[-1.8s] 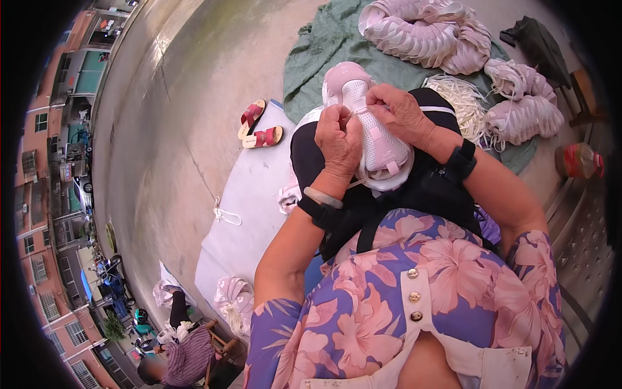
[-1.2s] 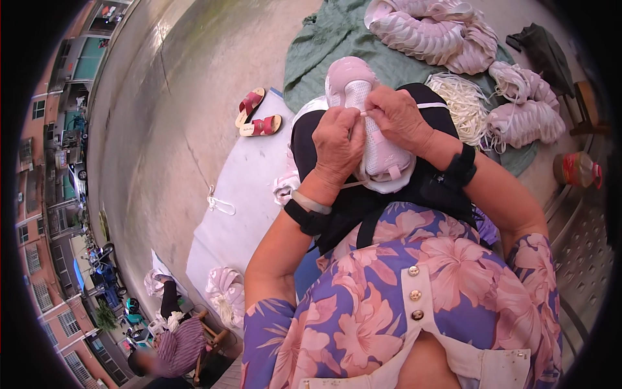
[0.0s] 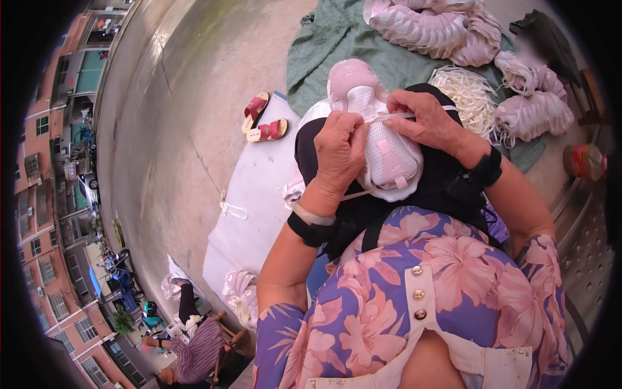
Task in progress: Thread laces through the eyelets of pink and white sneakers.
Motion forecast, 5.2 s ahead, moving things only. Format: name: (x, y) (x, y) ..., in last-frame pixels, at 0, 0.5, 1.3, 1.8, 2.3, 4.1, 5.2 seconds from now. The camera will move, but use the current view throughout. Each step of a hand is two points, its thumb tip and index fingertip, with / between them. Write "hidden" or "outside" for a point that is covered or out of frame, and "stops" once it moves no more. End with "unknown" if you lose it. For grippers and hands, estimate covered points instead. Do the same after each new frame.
left hand: (364, 125)/(360, 123) (360, 115)/(354, 120) (302, 150)/(300, 152) (340, 144)/(343, 127) (200, 171)/(200, 169) (97, 217)/(102, 218) (378, 138)/(375, 132)
right hand: (389, 123)/(397, 111) (401, 115)/(402, 102) (412, 118)/(398, 99) (412, 113)/(402, 101) (456, 109)/(453, 103) unknown

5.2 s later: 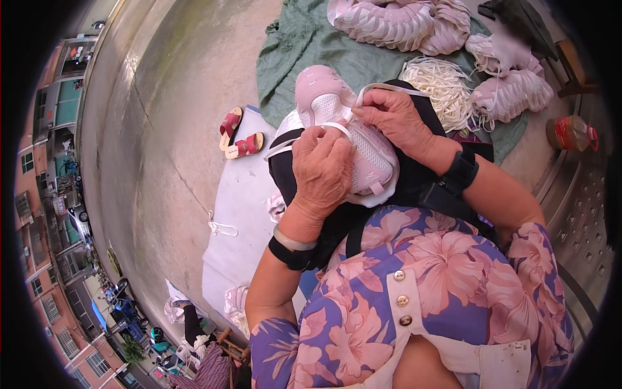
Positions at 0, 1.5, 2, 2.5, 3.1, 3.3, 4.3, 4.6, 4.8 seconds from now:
pink and white sneaker upper: (348, 134) (342, 136) (340, 136) (347, 135) (336, 136) (334, 137) (333, 138) (337, 144) (338, 145)
white flat shoelace: (342, 122) (318, 140) (315, 127) (334, 129) (322, 133) (316, 135) (322, 134) stops
left hand: (349, 149)/(345, 143) (314, 147)/(320, 154) (317, 133)/(319, 139) (326, 138)/(308, 138) (337, 158)/(313, 133) (330, 156)/(320, 148) (321, 148)/(318, 145) (320, 151)/(325, 137) (320, 150)/(322, 135)
right hand: (357, 112)/(361, 114) (349, 161)/(337, 145) (351, 154)/(334, 134) (387, 102)/(381, 94) (350, 144)/(340, 134) (337, 153)/(335, 145) (337, 141)/(336, 133) (336, 148)/(336, 141) (338, 148)/(339, 144)

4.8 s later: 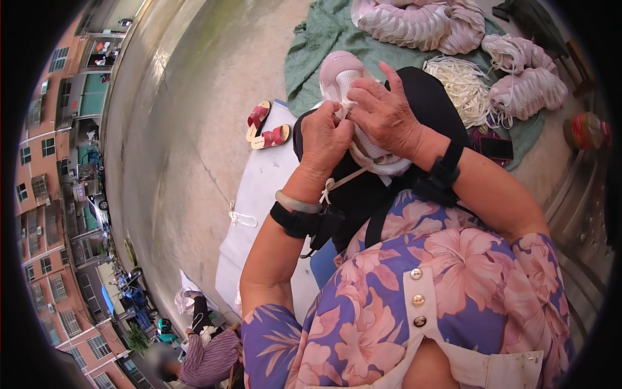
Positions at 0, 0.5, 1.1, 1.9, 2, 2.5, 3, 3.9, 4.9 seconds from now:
pink and white sneaker upper: (358, 115) (361, 114) (362, 110) (361, 104) stops
white flat shoelace: (344, 109) (355, 113) (341, 112) (341, 107) (340, 106) (345, 107) (380, 78) (354, 98) (358, 96)
left hand: (342, 122)/(344, 110) (342, 126)/(324, 102) (319, 106)/(316, 99) (324, 117)/(329, 126) (312, 108)/(323, 121) (299, 89)/(306, 100) (364, 79)/(360, 79) (359, 118)/(342, 94) (367, 108)/(345, 83)
right hand: (358, 117)/(359, 113) (521, 191)/(525, 191) (371, 92)/(364, 87) (410, 69)/(407, 63) (441, 61)/(433, 46) (567, 87)/(562, 72) (571, 71)/(569, 74) (362, 86)/(362, 89) (358, 89)/(361, 88)

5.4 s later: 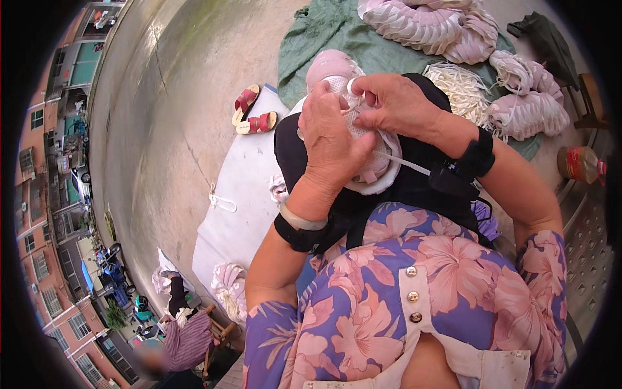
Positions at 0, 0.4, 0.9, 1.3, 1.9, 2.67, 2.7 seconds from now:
pink and white sneaker upper: (354, 124) (353, 123) (352, 124) (356, 124) (365, 114) (357, 113) (357, 113)
white flat shoelace: (354, 102) (356, 103) (387, 148) (393, 145) (364, 92) (346, 99) (346, 100)
left hand: (364, 131)/(344, 105) (359, 120)/(342, 99) (362, 111)/(360, 105) (364, 103)/(362, 99) (361, 146)/(364, 141) (150, 242)/(157, 235) (142, 245)/(149, 239)
right hand: (362, 121)/(360, 95) (373, 116)/(365, 95) (378, 107)/(369, 102) (377, 96)/(361, 98) (380, 99)/(370, 73) (376, 76)/(368, 71) (376, 76)/(368, 71)

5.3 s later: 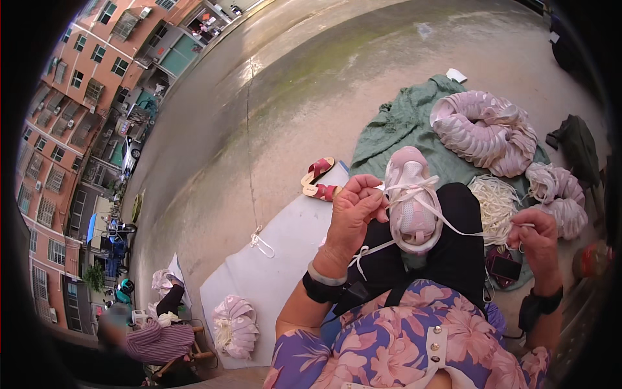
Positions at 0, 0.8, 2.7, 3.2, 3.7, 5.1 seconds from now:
white flat shoelace: (411, 192) (421, 186) (452, 234) (417, 201) (416, 197) (415, 202)
left hand: (377, 193)/(378, 182) (417, 199)/(415, 183) (450, 241)/(439, 245) (447, 238)/(438, 249) (445, 236)/(437, 249) (468, 263)/(450, 266)
right hand: (523, 230)/(514, 219) (422, 202)/(416, 199) (512, 2)/(506, 13) (413, 186)/(418, 178) (422, 178)/(425, 183) (408, 175)/(417, 171)

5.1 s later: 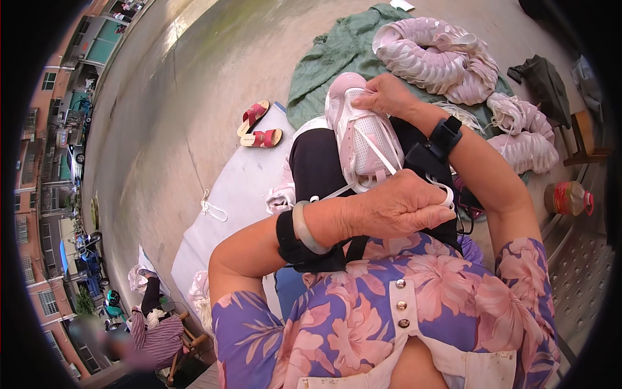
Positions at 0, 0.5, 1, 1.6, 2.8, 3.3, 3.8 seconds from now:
pink and white sneaker upper: (363, 132) (354, 136) (347, 137) (351, 138) (361, 130) stops
white flat shoelace: (367, 139) (370, 133) (374, 130) (375, 129) (370, 114) (364, 122) (357, 123)
left hand: (450, 218)/(424, 219) (461, 231)/(446, 221) (465, 219)/(463, 210) (455, 235)/(451, 230) (341, 215)/(345, 180) (293, 164)/(288, 149) (345, 141)/(348, 129)
right hand: (354, 106)/(364, 101) (401, 147)/(399, 154) (391, 138)/(384, 140) (382, 120)/(382, 118) (482, 83)/(474, 83) (423, 132)/(419, 112) (366, 120)/(382, 112)

